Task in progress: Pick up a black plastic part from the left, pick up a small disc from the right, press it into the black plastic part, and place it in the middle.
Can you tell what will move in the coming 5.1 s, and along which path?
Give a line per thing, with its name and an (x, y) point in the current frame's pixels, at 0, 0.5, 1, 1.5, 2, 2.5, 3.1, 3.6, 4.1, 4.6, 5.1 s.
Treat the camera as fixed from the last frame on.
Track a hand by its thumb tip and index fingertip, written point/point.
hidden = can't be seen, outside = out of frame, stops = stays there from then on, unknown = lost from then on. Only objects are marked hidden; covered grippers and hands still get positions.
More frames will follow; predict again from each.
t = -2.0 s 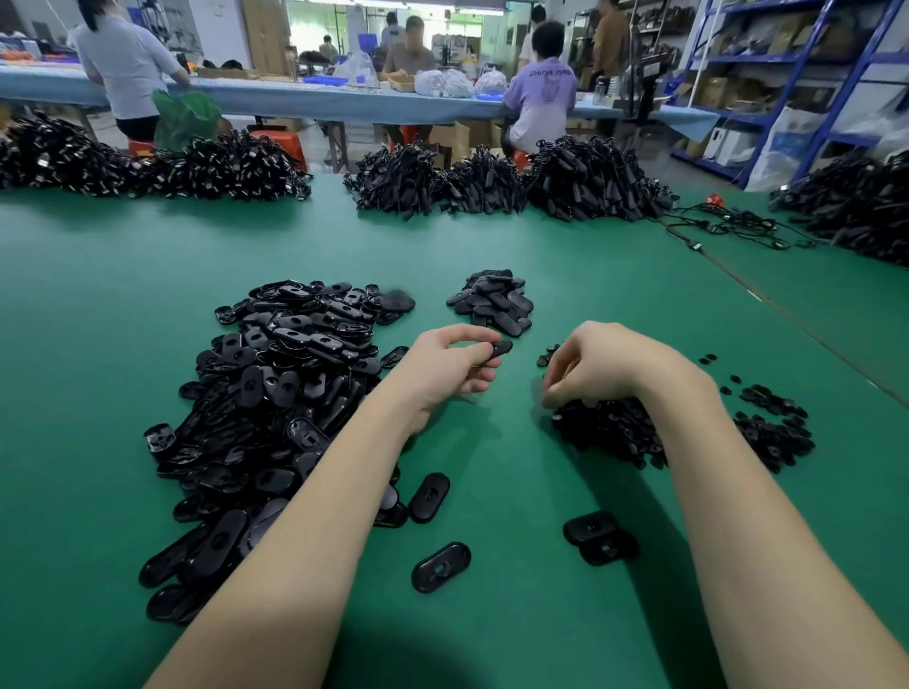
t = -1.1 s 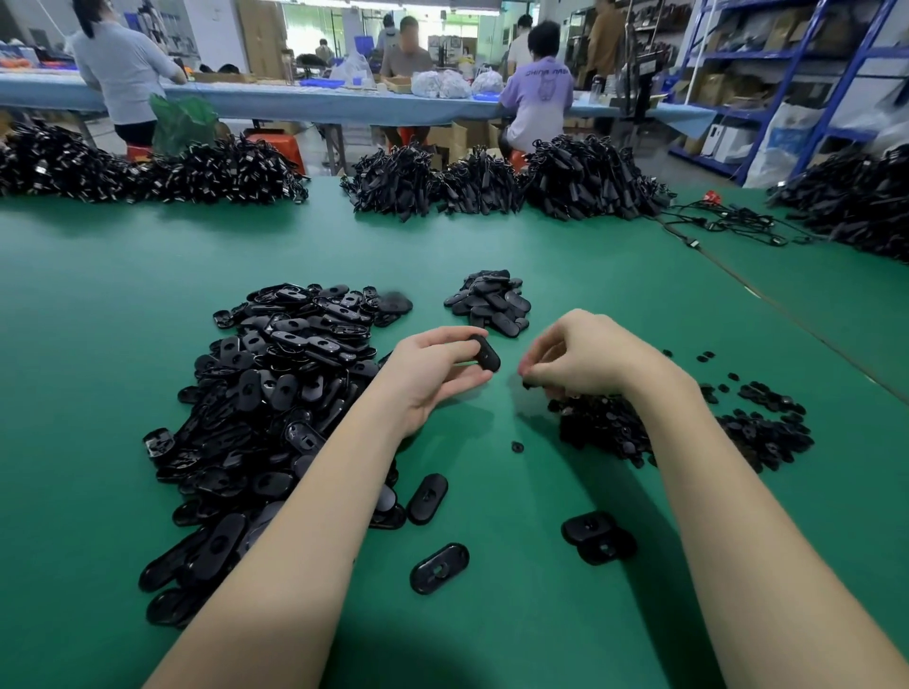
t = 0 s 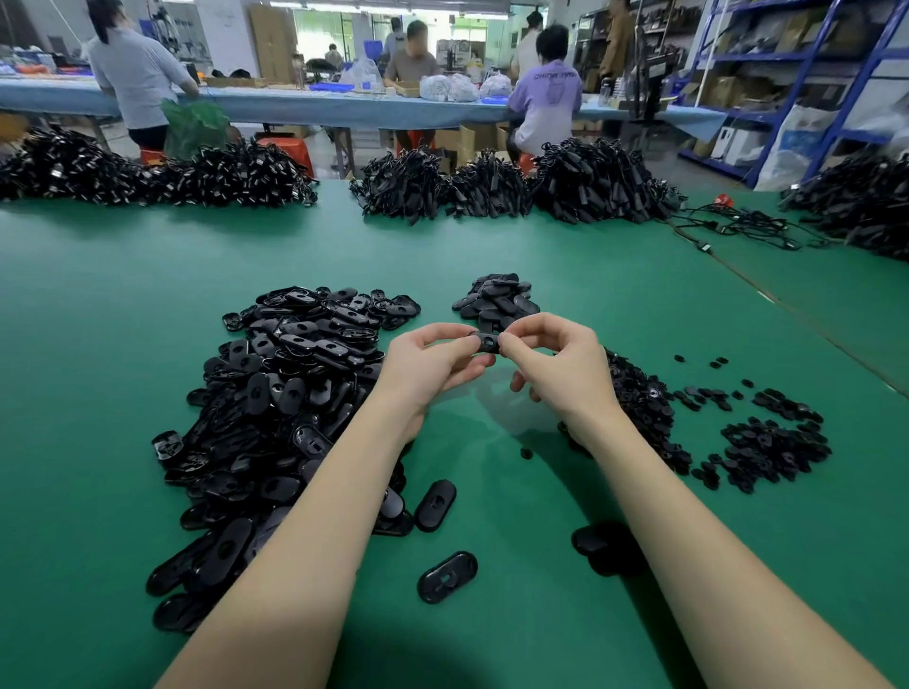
black oval plastic part: (486, 342) (488, 341) (483, 342) (483, 339) (485, 342) (484, 339) (493, 340) (494, 347) (493, 350) (493, 334) (495, 318)
left hand: (479, 344)/(476, 337) (476, 347)/(473, 339) (471, 354)/(474, 341) (475, 349)/(475, 339) (479, 354)/(481, 342) (474, 347)/(485, 338) (489, 346)/(491, 339) (497, 360)/(493, 350) (495, 365)/(492, 356) (496, 349)/(491, 331) (500, 324)/(490, 317)
right hand: (504, 339)/(505, 343) (511, 340)/(512, 338) (501, 344)/(502, 343) (492, 341)/(494, 341) (490, 343)/(494, 343) (487, 337)/(493, 336) (494, 340)/(494, 339) (501, 355)/(515, 354) (502, 359)/(517, 358) (505, 340)/(512, 337) (547, 329)/(548, 330)

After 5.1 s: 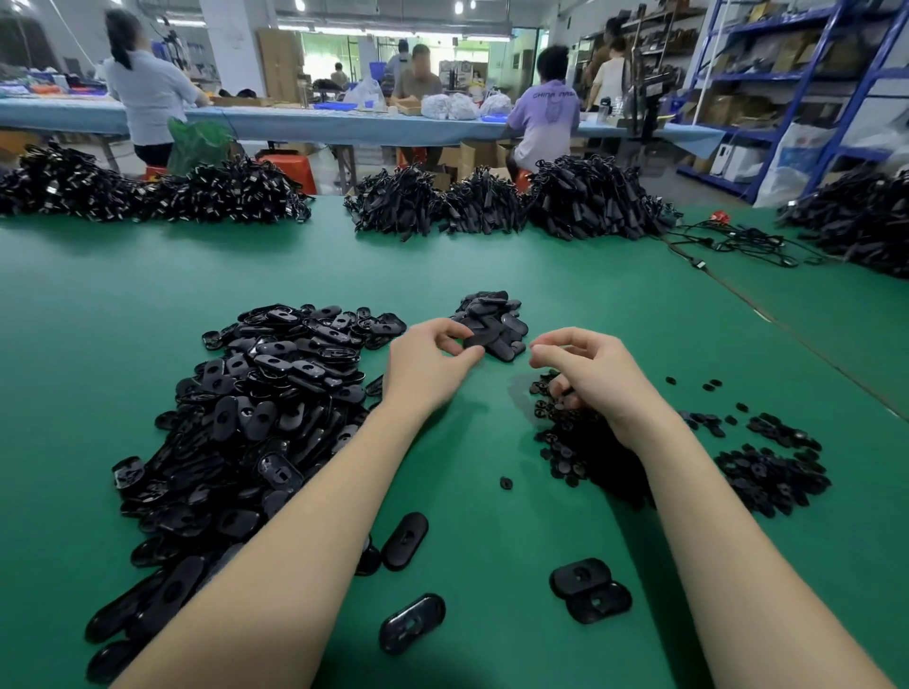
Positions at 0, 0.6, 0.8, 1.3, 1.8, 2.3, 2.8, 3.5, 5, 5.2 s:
black oval plastic part: hidden hidden hidden hidden (465, 379) (469, 371) (475, 355) (479, 357) (484, 360) (480, 371)
small black disc: (506, 483) (506, 483) (506, 483) (506, 483) (506, 483) (506, 477) (494, 385) (491, 357) hidden hidden
left hand: (484, 344)/(475, 336) (491, 337)/(480, 329) (486, 372)/(485, 368) (427, 406)/(444, 381) (471, 381)/(476, 357) (463, 368)/(451, 361) (466, 373)/(467, 364) (473, 373)/(467, 355) (472, 370)/(474, 355) (476, 376)/(478, 361)
right hand: (532, 350)/(532, 351) (529, 351)/(527, 355) (509, 360)/(509, 365) (489, 378)/(489, 384) (504, 426)/(511, 424) (500, 483)/(503, 467) (487, 389)/(498, 386) (495, 362)/(495, 357) (484, 363)/(496, 359) (482, 370)/(491, 366)

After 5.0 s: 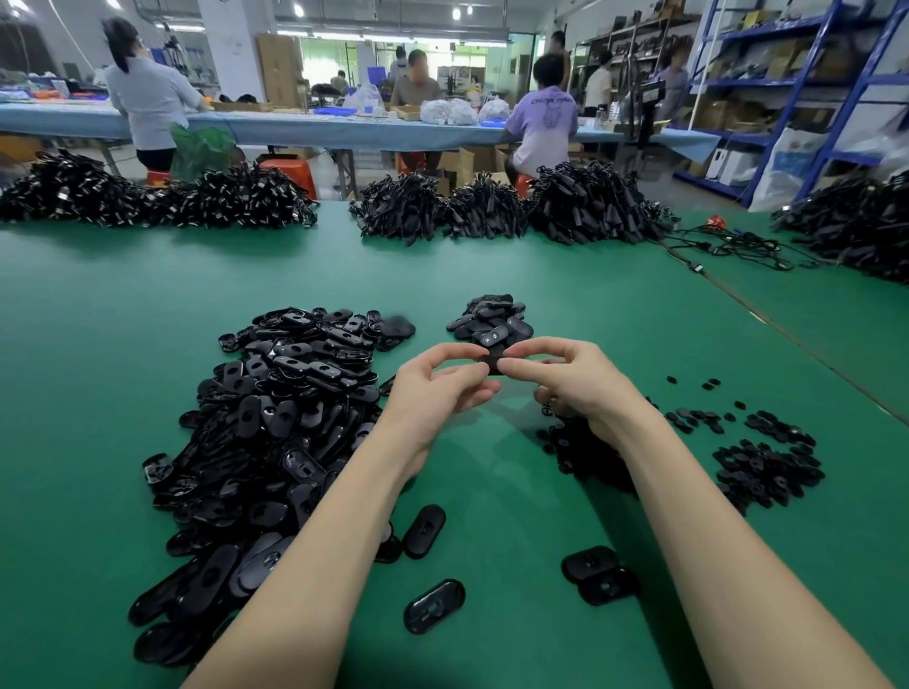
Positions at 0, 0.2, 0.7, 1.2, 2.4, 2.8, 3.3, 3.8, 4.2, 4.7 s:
black oval plastic part: (494, 361) (490, 371) (488, 377) (486, 385) (489, 337) (497, 320) hidden hidden hidden hidden
black oval plastic part: (386, 385) (386, 385) (386, 385) (386, 385) (386, 385) (386, 385) (386, 385) (437, 386) (482, 387) (503, 388)
left hand: (483, 370)/(484, 356) (487, 376)/(489, 362) (493, 393)/(487, 377) (488, 401)/(485, 388) (490, 343)/(485, 332) (504, 317)/(495, 309) (503, 369)/(496, 368) (468, 393)/(445, 379) (461, 384)/(485, 375) (493, 386)/(499, 372)
right hand: (494, 363)/(504, 360) (493, 370)/(501, 367) (495, 388)/(503, 382) (498, 396)/(507, 393) (551, 338)/(557, 357) (546, 355)/(553, 371) (528, 367)/(540, 381) (505, 382)/(518, 392) (541, 364)/(540, 372) (539, 405)/(545, 400)

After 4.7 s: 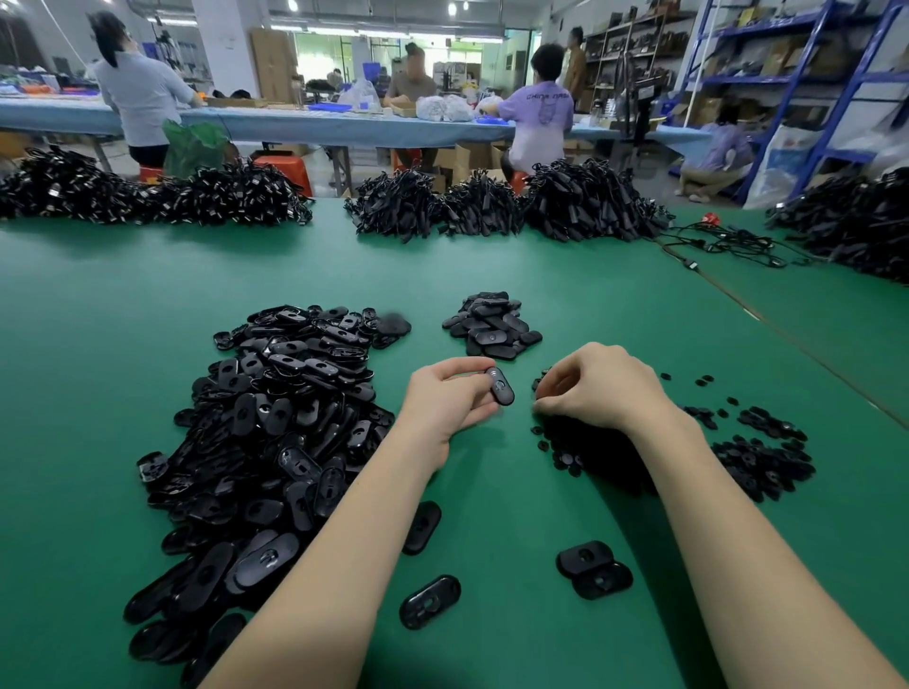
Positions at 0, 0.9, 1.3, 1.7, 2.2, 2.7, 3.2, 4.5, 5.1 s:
black oval plastic part: (498, 385) (493, 376) (493, 370) (488, 366) (489, 364) (496, 362) (498, 356) (488, 378) (484, 384)
small black disc: hidden (520, 369) (506, 368) (495, 364) (491, 363) (500, 363) hidden hidden hidden
left hand: (488, 383)/(494, 369) (490, 385)/(484, 366) (494, 389)/(485, 366) (499, 383)/(482, 363) (499, 381)/(480, 363) (505, 381)/(488, 360) (496, 372)/(490, 350) (496, 394)/(494, 376) (491, 397)/(491, 382)
right hand: (534, 402)/(540, 397) (524, 368)/(511, 369) (510, 367)/(507, 366) (498, 362)/(498, 360) (495, 362)/(493, 360) (501, 366)/(507, 355) (505, 360)/(502, 353) (497, 385)/(501, 379) (496, 388)/(502, 385)

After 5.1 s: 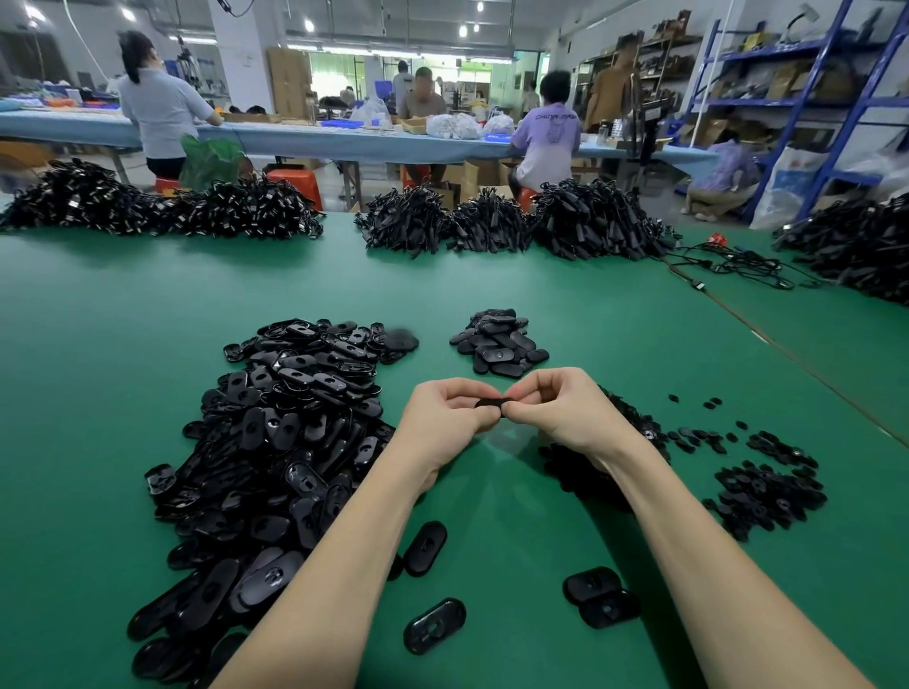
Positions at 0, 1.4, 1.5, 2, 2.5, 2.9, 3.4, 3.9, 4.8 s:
black oval plastic part: (491, 403) (486, 346) hidden hidden hidden hidden hidden hidden hidden
black oval plastic part: hidden hidden hidden hidden hidden hidden hidden (463, 400) (479, 373)
left hand: (497, 416)/(498, 401) (499, 345)/(489, 338) (498, 358)/(491, 352) (500, 415)/(476, 397) (463, 428)/(467, 404) (452, 427)/(458, 399) (441, 439)/(447, 421) (450, 409)/(478, 406) (472, 381)/(465, 372)
right hand: (503, 407)/(509, 404) (525, 377)/(526, 384) (523, 379)/(523, 384) (501, 400)/(501, 407) (493, 407)/(493, 413) (496, 405)/(496, 412) (500, 399)/(499, 406) (525, 402)/(529, 413) (530, 418)/(530, 422)

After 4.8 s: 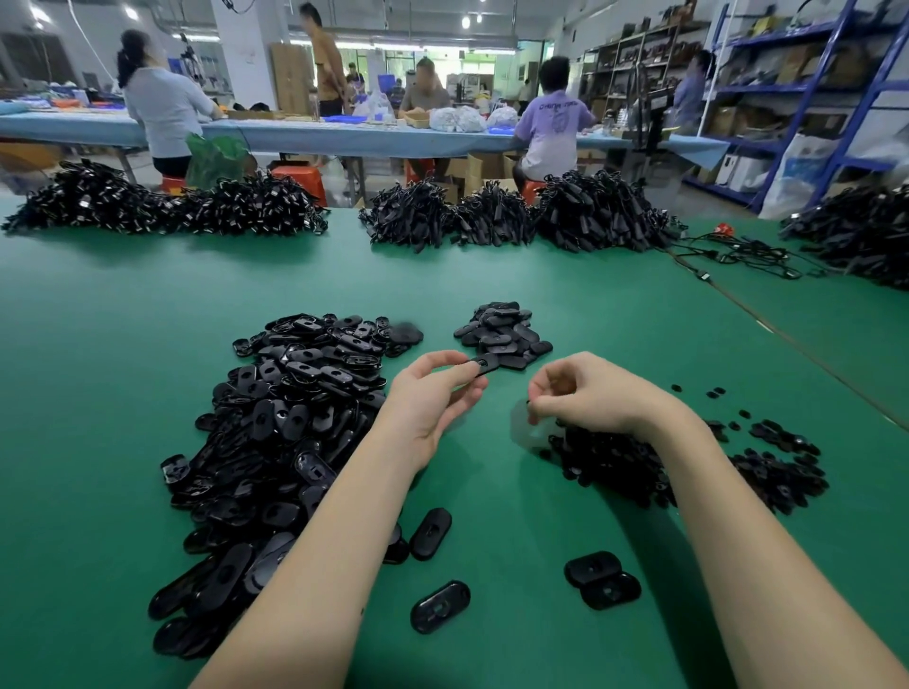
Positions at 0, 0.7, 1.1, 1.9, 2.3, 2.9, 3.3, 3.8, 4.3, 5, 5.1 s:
black oval plastic part: (483, 364) (492, 361) (497, 361) (500, 361) (498, 362) (489, 371) (487, 369) (488, 370) (502, 379) (494, 329) (497, 327)
small black disc: (530, 406) (503, 360) (506, 361) hidden hidden hidden hidden hidden hidden hidden hidden
left hand: (476, 372)/(468, 364) (488, 379)/(490, 353) (496, 377)/(496, 351) (498, 379)/(500, 355) (494, 376)/(492, 359) (493, 386)/(489, 368) (489, 388)/(490, 369) (488, 389)/(489, 372) (501, 391)/(505, 373) (501, 325)/(489, 327) (502, 325)/(493, 324)
right hand: (533, 408)/(533, 412) (508, 362)/(506, 358) (509, 360)/(511, 359) (500, 366)/(514, 361) (492, 375)/(501, 365) (498, 381)/(508, 375) (496, 378)/(507, 375) (496, 382)/(512, 379) (511, 377)/(514, 370) (540, 358)/(537, 362) (539, 358)/(536, 364)

